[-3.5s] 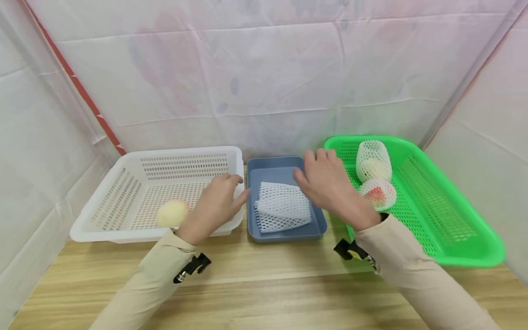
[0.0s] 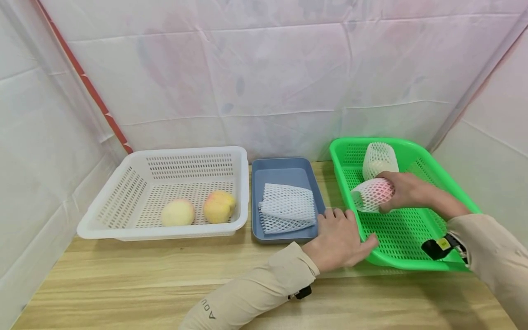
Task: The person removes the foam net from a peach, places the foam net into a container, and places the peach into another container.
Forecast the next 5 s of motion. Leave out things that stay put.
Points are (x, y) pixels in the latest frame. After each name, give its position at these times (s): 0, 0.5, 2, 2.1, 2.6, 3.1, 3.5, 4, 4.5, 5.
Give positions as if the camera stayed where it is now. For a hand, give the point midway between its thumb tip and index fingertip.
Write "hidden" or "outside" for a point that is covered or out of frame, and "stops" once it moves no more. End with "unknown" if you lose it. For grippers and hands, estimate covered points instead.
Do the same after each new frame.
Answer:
red peach: (380, 194) (380, 194) (305, 255) (301, 257) (307, 264) (308, 257) (310, 256) (308, 257) (308, 236) (302, 220)
white foam net: (373, 195) (373, 195) (298, 255) (295, 256) (300, 263) (307, 256) (306, 255) (301, 256) (302, 234) (296, 220)
left hand: (372, 232) (371, 230) (274, 238) (273, 240) (272, 242) (271, 242) (273, 244) (275, 249) (283, 238) (288, 224)
right hand: (389, 196) (388, 196) (315, 257) (311, 260) (308, 264) (320, 247) (318, 255) (315, 259) (317, 239) (310, 223)

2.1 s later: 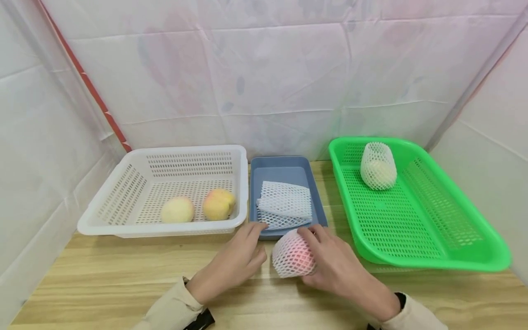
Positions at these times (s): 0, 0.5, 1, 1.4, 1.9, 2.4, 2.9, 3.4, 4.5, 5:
red peach: (299, 255) (305, 262) (306, 254) (308, 254) (306, 255) (306, 234) (300, 218) (296, 217) (275, 214) (268, 214)
white foam net: (293, 254) (298, 261) (305, 253) (304, 253) (300, 254) (300, 232) (294, 218) (291, 218) (281, 219) (278, 219)
left hand: (272, 238) (271, 240) (270, 240) (272, 242) (273, 247) (281, 236) (286, 222) (285, 225) (284, 218) (279, 217)
right hand: (309, 258) (306, 262) (318, 245) (316, 253) (313, 257) (315, 237) (309, 221) (304, 220) (307, 220) (302, 221)

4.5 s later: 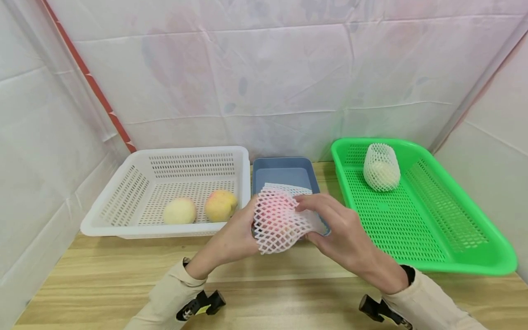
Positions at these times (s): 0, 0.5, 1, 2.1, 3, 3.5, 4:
red peach: (277, 215) (270, 216) (263, 211) (250, 206) (249, 205) (248, 204) (241, 201)
white foam net: (283, 221) (280, 221) (285, 215) (296, 196) (275, 187) (274, 190) (269, 190)
left hand: (286, 220) (281, 219) (272, 214) (261, 208) (260, 207) (259, 206) (251, 202)
right hand: (310, 222) (304, 223) (314, 216) (320, 195) (298, 183) (290, 196) (285, 183)

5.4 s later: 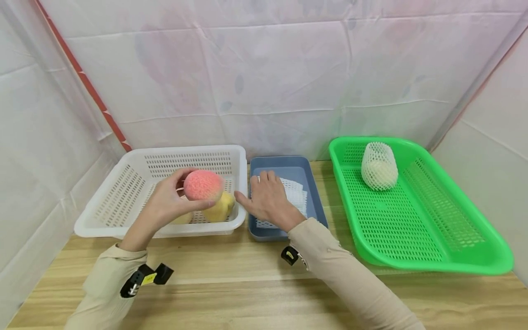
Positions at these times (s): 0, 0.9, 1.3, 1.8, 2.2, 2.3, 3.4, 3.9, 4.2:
red peach: (203, 187) (175, 185) (153, 189) (141, 209) (145, 215) (145, 215) hidden (141, 217) (141, 217)
left hand: (211, 188) (182, 185) (157, 190) (149, 221) (151, 225) (151, 225) (172, 195) (247, 192) (288, 201)
right hand: (254, 194) (254, 194) (254, 194) (254, 195) (254, 193) (254, 193) (256, 189) (301, 165) (332, 154)

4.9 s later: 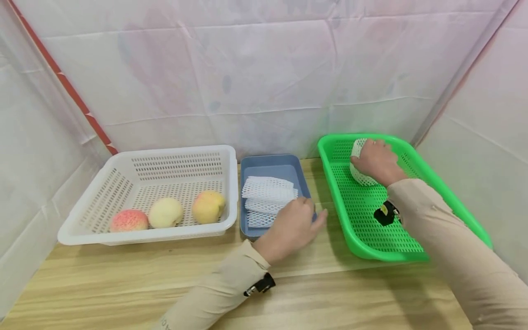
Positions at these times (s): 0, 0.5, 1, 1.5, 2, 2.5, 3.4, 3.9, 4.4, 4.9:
pale peach with pink blush: (365, 170) (366, 168) (365, 169) (360, 167) (364, 168) (361, 170) (337, 161) (281, 261) (287, 263) (311, 257)
white foam net: (360, 162) (364, 160) (362, 161) (354, 161) (362, 160) (360, 161) (331, 155) (271, 260) (278, 262) (308, 253)
left hand: (329, 213) (353, 226) (356, 231) (357, 232) (357, 232) (357, 231) (293, 211) (241, 248) (246, 255) (264, 253)
right hand: (374, 153) (384, 159) (382, 168) (374, 166) (377, 172) (373, 174) (350, 167) (302, 260) (301, 262) (313, 251)

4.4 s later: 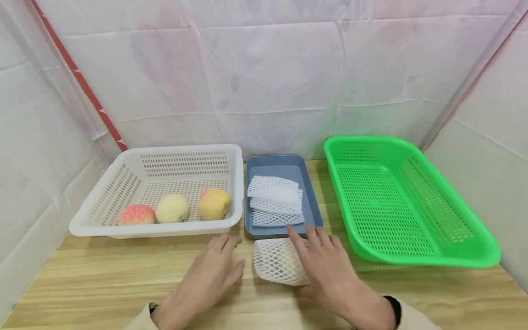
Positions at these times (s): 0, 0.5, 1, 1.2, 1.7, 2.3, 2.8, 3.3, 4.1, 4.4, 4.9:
pale peach with pink blush: (290, 263) (314, 257) (311, 254) (311, 255) (308, 256) (307, 262) (292, 234) (285, 228) (280, 228) (275, 227) (266, 228)
white foam net: (280, 261) (311, 254) (309, 252) (309, 253) (307, 256) (303, 257) (282, 232) (278, 228) (277, 230) stops
left hand: (249, 253) (267, 251) (266, 249) (266, 248) (269, 252) (274, 250) (265, 236) (266, 223) (278, 230) stops
right hand: (304, 262) (317, 252) (319, 243) (318, 243) (314, 256) (316, 262) (303, 232) (295, 224) (297, 217) (293, 219) (295, 225)

